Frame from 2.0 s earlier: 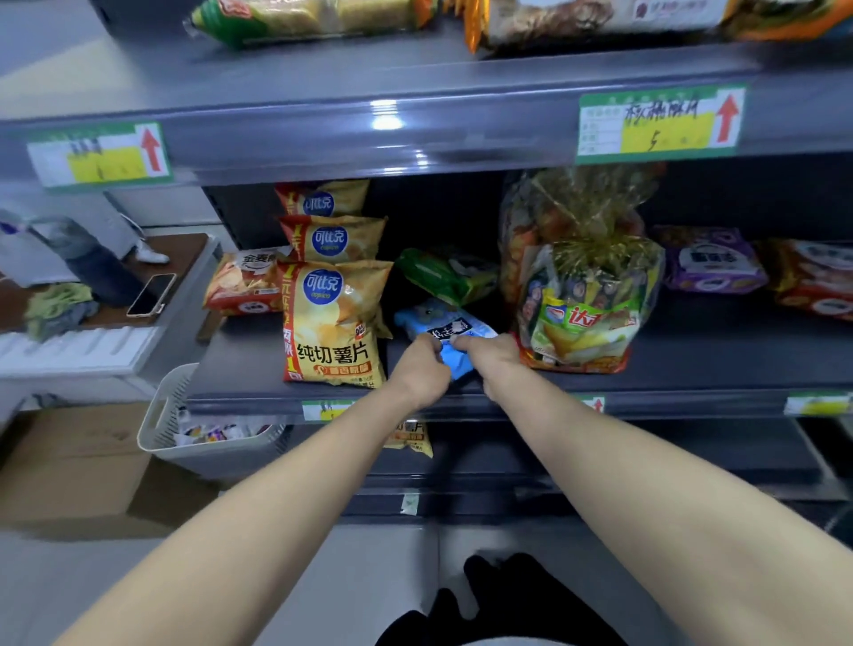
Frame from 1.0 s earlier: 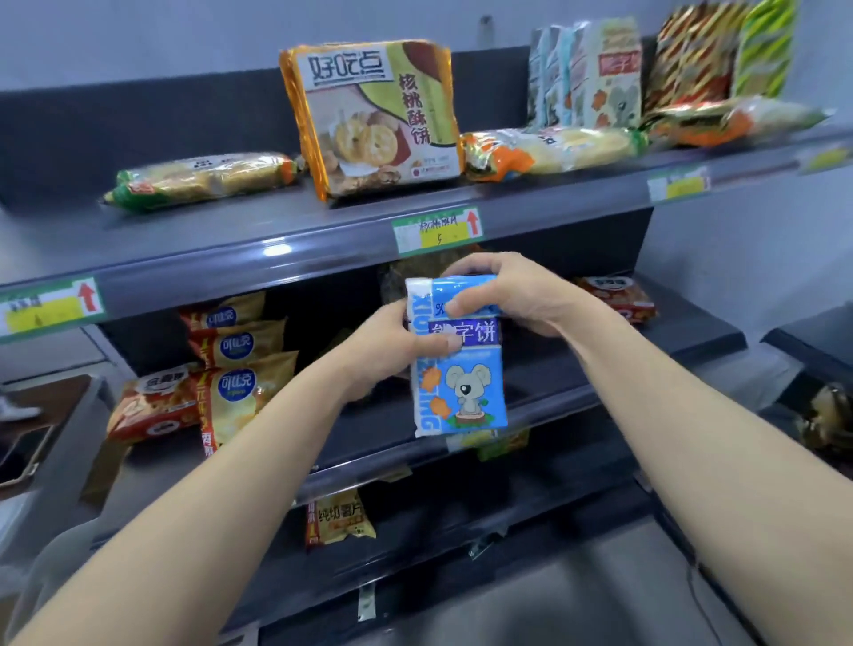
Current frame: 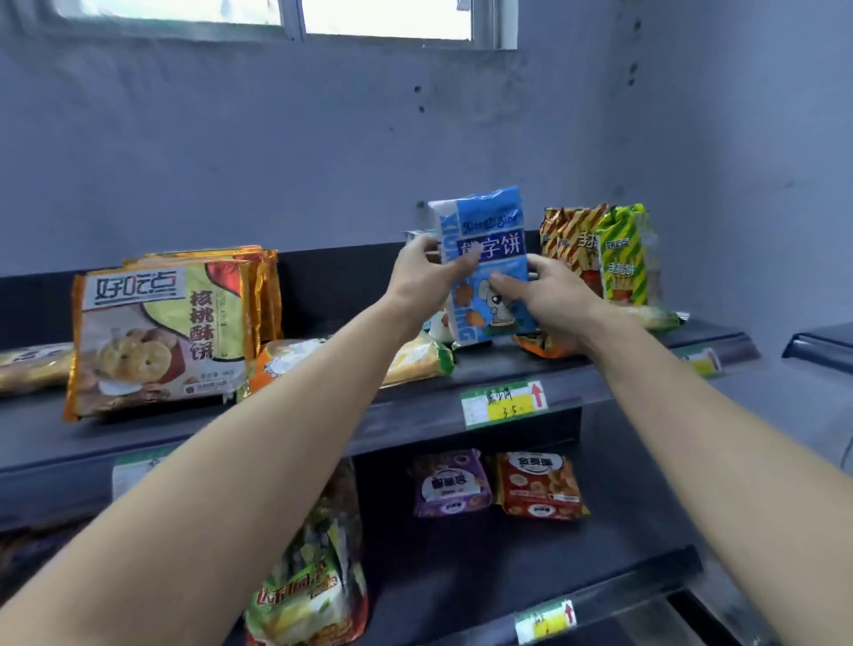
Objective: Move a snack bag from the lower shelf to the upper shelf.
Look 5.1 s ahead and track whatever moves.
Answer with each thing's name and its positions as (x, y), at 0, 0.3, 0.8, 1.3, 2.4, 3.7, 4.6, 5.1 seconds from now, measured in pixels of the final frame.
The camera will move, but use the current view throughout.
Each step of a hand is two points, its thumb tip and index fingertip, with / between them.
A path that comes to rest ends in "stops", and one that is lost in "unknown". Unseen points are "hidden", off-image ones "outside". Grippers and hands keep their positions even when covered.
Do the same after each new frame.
blue koala biscuit bag: (484, 266) (466, 286) (463, 299) (468, 300) (488, 318) stops
purple ring biscuit bag: (450, 482) (450, 482) (450, 482) (450, 482) (450, 482) (450, 482) (447, 524) (470, 559)
left hand: (481, 251)/(465, 251) (477, 268)/(463, 268) (464, 308)/(455, 288) (446, 306)/(434, 281) (316, 355)/(327, 345) (436, 512)/(435, 512) (427, 512)/(409, 519) (446, 525)/(429, 534)
right hand: (485, 276)/(487, 271) (485, 305)/(473, 287) (492, 297)/(498, 278) (495, 274)/(490, 249) (393, 348)/(389, 344) (478, 510)/(484, 501) (474, 512)/(479, 497) (504, 551)/(508, 542)

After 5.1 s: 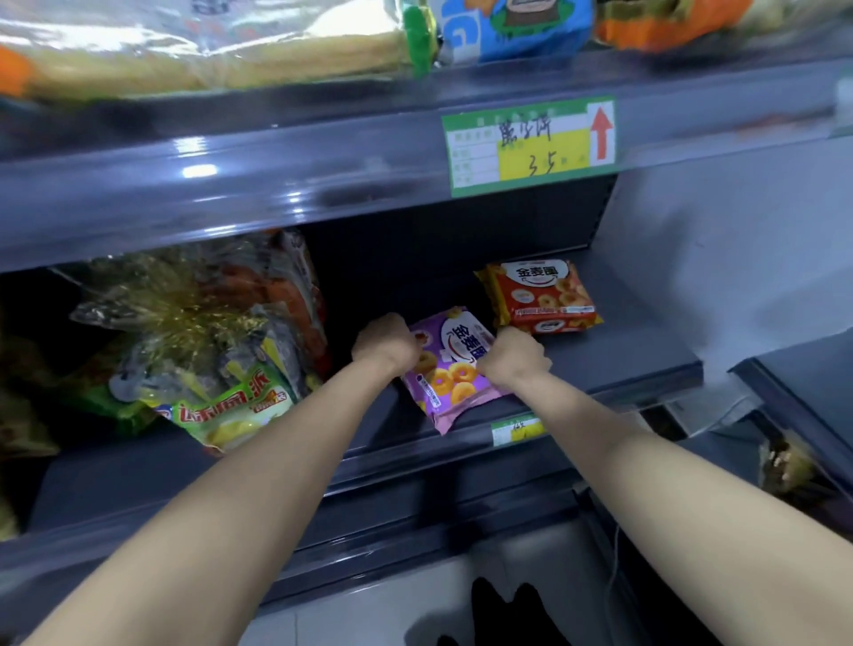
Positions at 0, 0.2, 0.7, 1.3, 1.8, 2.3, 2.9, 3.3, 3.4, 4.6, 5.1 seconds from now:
purple ring biscuit bag: (450, 366) (453, 366) (442, 354) (407, 382) (290, 468) hidden hidden hidden hidden outside outside
left hand: (423, 337)/(402, 346) (445, 355)/(419, 322) (424, 349)/(410, 340) (374, 396)/(332, 357) (237, 498)/(163, 438) unknown
right hand: (490, 364)/(495, 355) (478, 369)/(481, 366) (463, 364)/(470, 348) (418, 397)/(464, 363) (297, 507)/(375, 417) unknown

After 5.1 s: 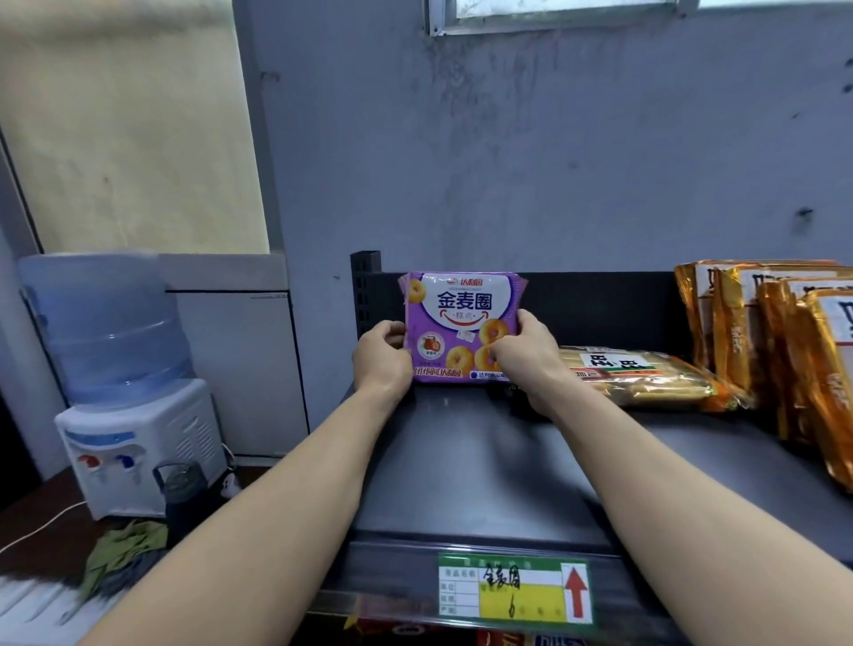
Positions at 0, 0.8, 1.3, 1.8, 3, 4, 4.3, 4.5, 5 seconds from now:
purple ring biscuit bag: (461, 328) (469, 328) (472, 301) stops
left hand: (412, 333)/(401, 326) (446, 301)/(448, 289) outside unknown
right hand: (490, 347)/(492, 320) (504, 296)/(508, 272) outside unknown

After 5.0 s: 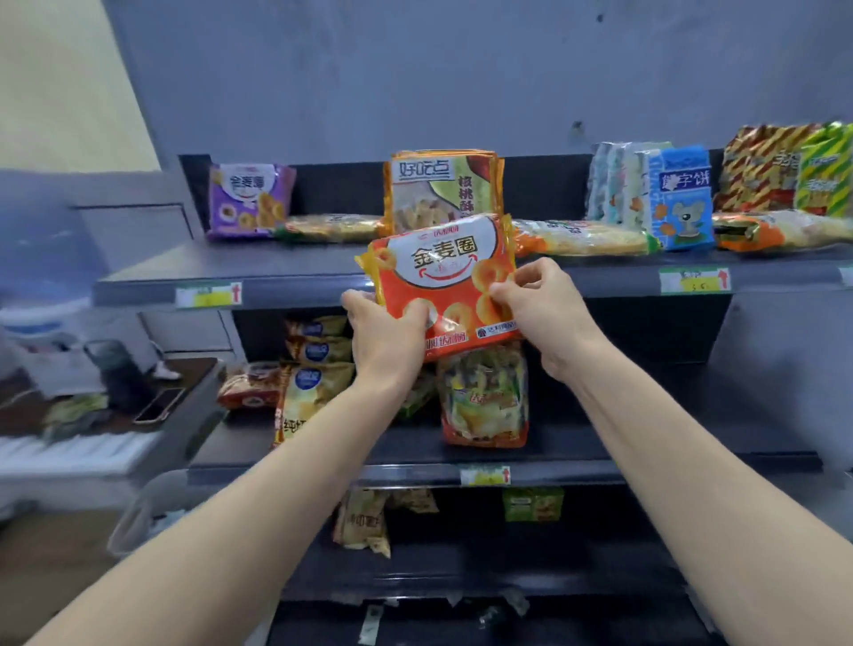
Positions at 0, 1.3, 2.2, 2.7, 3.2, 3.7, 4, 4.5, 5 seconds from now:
red ring biscuit bag: (444, 285) (239, 216) (245, 211) stops
red ring biscuit bag: (251, 385) (251, 385) (251, 385) (251, 385) (251, 385) (251, 385) (245, 380) (247, 396) (193, 422)
left hand: (418, 297)/(380, 298) (188, 234)/(179, 212) (205, 235)/(193, 211) (165, 198)/(168, 192) (191, 340)/(191, 332) (193, 402)/(195, 398) (211, 398)/(212, 393) (220, 395)/(217, 402) (155, 419)/(141, 426)
right hand: (493, 278)/(506, 275) (262, 243)/(267, 208) (258, 228)/(266, 207) (226, 201)/(223, 195) (216, 336)/(207, 328) (213, 406)/(238, 383) (227, 394)/(268, 375) (237, 391)/(267, 395) (184, 420)/(217, 417)

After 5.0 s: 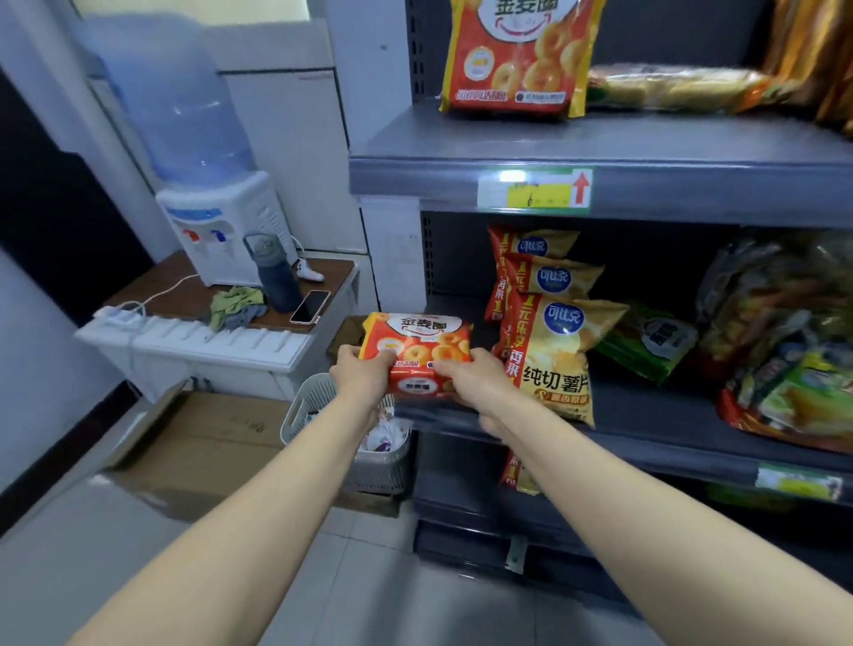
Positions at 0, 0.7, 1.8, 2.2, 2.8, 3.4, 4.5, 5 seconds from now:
red ring biscuit bag: (416, 354) (481, 212) (507, 88) (506, 86) (460, 77) stops
left hand: (390, 350)/(368, 353) (433, 233)/(408, 239) (460, 94)/(446, 71) (461, 73)/(420, 48) (791, 281)/(781, 270) (685, 364)/(661, 352) (663, 373)/(607, 363) (639, 344)/(621, 338)
right hand: (433, 359)/(455, 356) (657, 222)/(660, 229) (568, 87)/(568, 74) (576, 61)/(593, 24) (845, 275)/(812, 259) (714, 379)/(709, 368) (685, 363)/(705, 347) (670, 369)/(701, 366)

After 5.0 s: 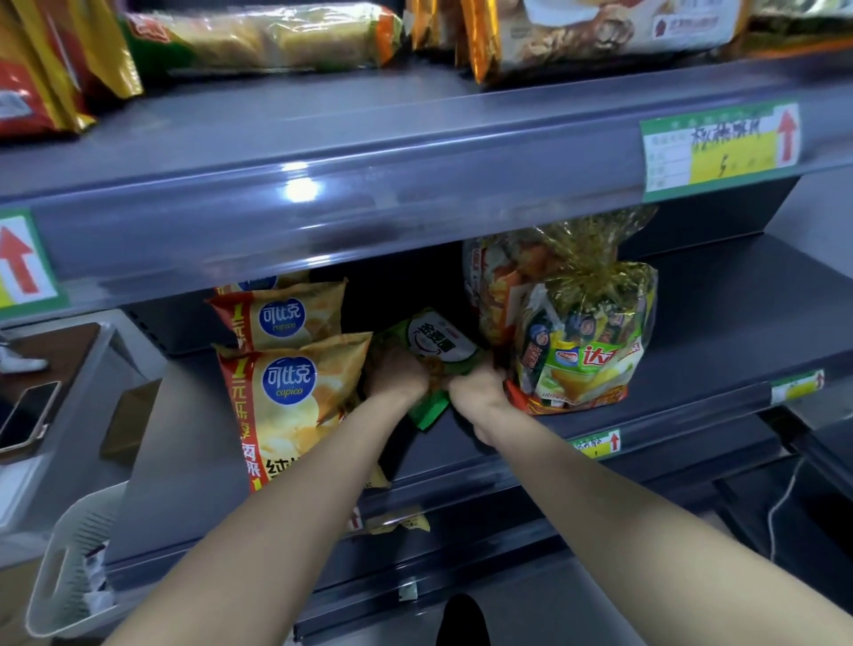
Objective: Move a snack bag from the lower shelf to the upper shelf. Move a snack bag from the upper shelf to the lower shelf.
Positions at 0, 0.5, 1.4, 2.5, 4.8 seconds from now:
green ring biscuit bag: (426, 362) (440, 371) (461, 345) outside outside
left hand: (415, 356)/(400, 351) (418, 348)/(377, 332) (430, 353)/(400, 313) unknown
right hand: (451, 376)/(483, 356) (455, 386)/(466, 364) (488, 391)/(487, 352) unknown

